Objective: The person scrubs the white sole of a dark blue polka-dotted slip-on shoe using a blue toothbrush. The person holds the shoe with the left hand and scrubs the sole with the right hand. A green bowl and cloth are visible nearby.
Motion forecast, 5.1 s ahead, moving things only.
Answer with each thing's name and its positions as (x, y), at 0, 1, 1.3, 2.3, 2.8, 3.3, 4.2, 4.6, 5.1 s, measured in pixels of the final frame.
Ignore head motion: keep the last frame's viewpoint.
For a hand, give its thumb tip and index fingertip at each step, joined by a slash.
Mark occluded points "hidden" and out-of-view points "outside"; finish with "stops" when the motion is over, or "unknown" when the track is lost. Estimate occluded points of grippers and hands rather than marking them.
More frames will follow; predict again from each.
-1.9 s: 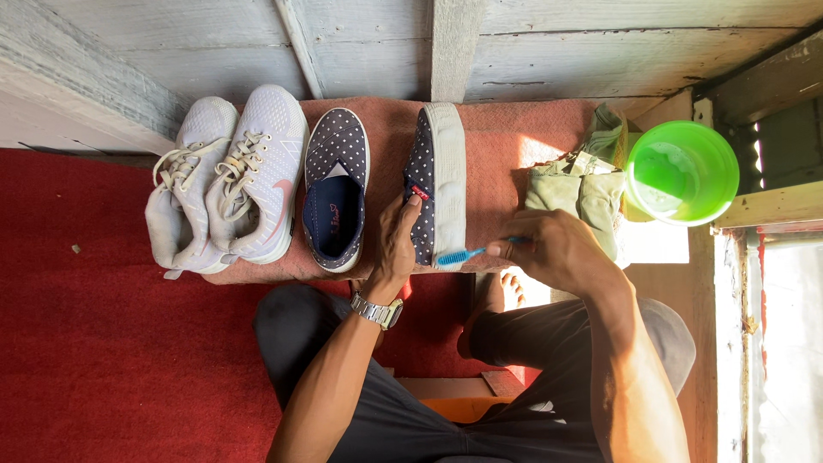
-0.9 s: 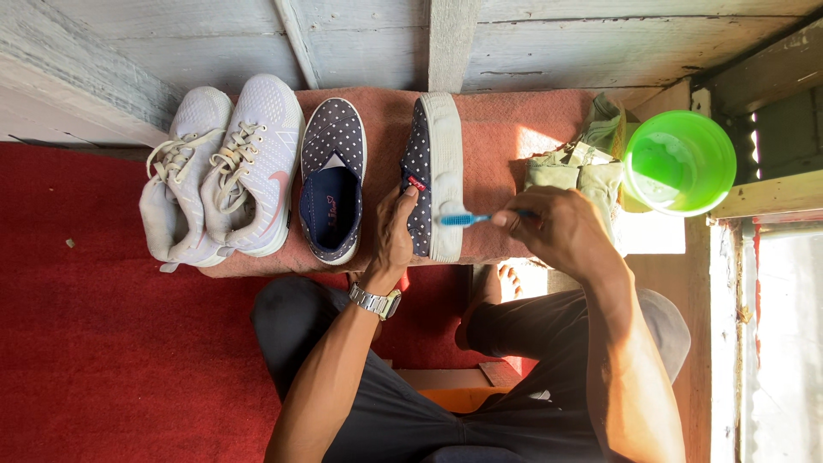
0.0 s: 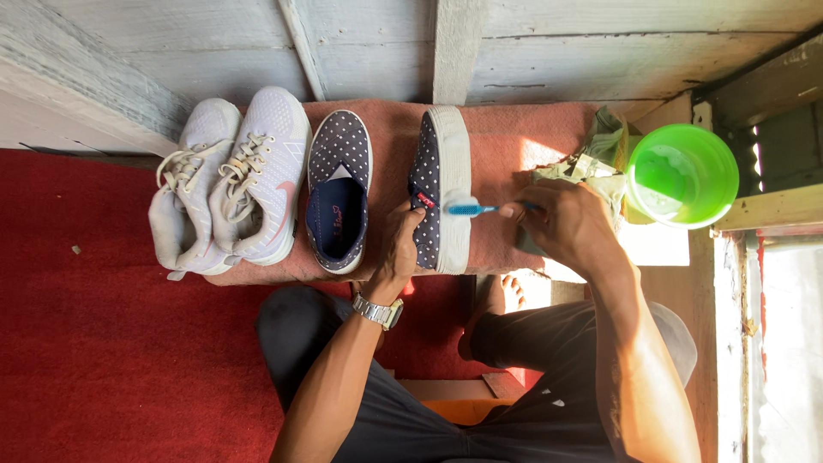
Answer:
dark blue polka-dotted slip-on shoe: (441, 189) (445, 209) (449, 207) (420, 206) stops
blue toothbrush: (492, 208) (504, 197) (529, 168) (519, 203) (513, 203) (504, 214) (509, 206) (505, 208) (521, 193)
left hand: (424, 208)/(433, 218) (426, 204)/(427, 212) (433, 229)/(436, 219) (404, 182)/(414, 188) (395, 185)/(402, 193) (394, 183)/(400, 196) stops
right hand: (504, 210)/(508, 208) (515, 194)/(521, 194) (542, 181)/(542, 188) (532, 211)/(529, 225) (516, 212)/(518, 230) (514, 216)/(516, 238) (515, 213)/(515, 229) (512, 214)/(511, 232) (520, 209)/(520, 227)

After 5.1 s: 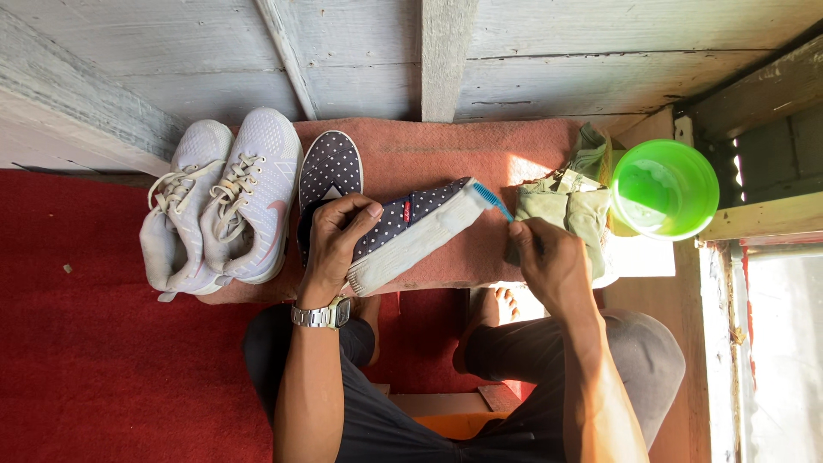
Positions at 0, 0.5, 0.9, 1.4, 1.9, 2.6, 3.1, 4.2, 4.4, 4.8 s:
blue toothbrush: (505, 212) (495, 222) (504, 212) (502, 212) (504, 206) (502, 216) (491, 227) (488, 227) (485, 231) (482, 231)
right hand: (505, 228)/(506, 245) (500, 224)/(502, 244) (503, 222)/(506, 245) (506, 222)/(507, 243) (511, 215)/(512, 238) (504, 219)/(508, 244) (499, 228)/(501, 249) (496, 235)/(498, 249) (493, 237)/(497, 253) (488, 239)/(492, 252)

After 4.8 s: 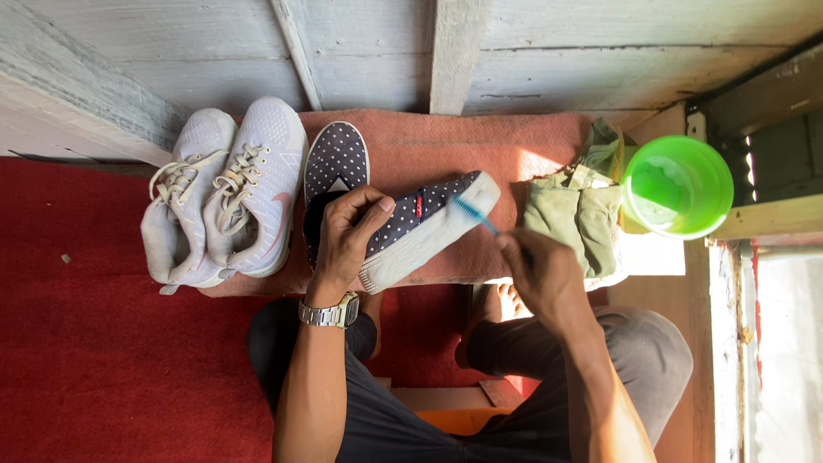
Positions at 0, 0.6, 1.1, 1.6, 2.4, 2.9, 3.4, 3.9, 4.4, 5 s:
blue toothbrush: (491, 228) (500, 224) (504, 216) (501, 218) (509, 211) (486, 234) (511, 216) (493, 233) (506, 220) (519, 203)
right hand: (498, 235)/(500, 249) (507, 231)/(508, 245) (509, 228)/(509, 238) (509, 228)/(510, 240) (514, 227)/(515, 238) (498, 238)/(502, 246) (512, 230)/(517, 243) (502, 233)/(509, 247) (509, 229)/(515, 247) (524, 212)/(524, 235)

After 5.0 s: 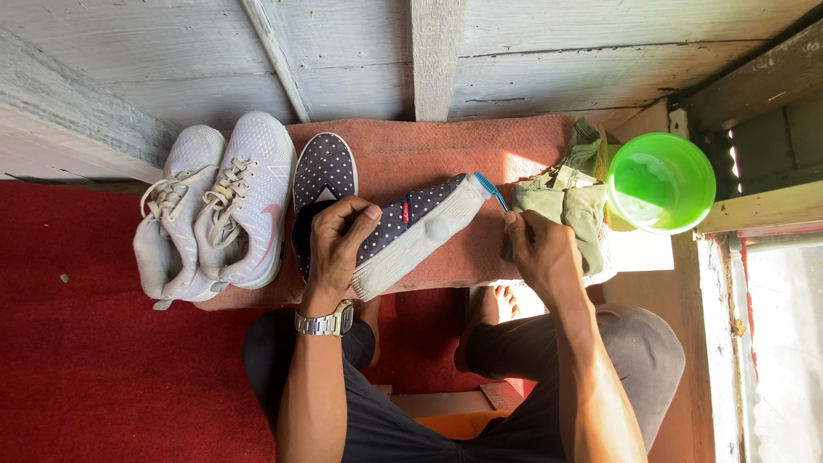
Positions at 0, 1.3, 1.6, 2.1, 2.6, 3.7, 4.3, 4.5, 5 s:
blue toothbrush: (504, 206) (502, 202) (500, 203) (496, 207) (499, 205) (499, 211) (489, 223) (484, 228) (494, 218)
right hand: (510, 214)/(511, 237) (505, 212)/(506, 237) (505, 216)/(506, 240) (505, 214)/(506, 240) (504, 216)/(504, 241) (500, 225)/(505, 249) (496, 231)/(505, 253) (493, 234)/(500, 253) (499, 234)/(507, 248)

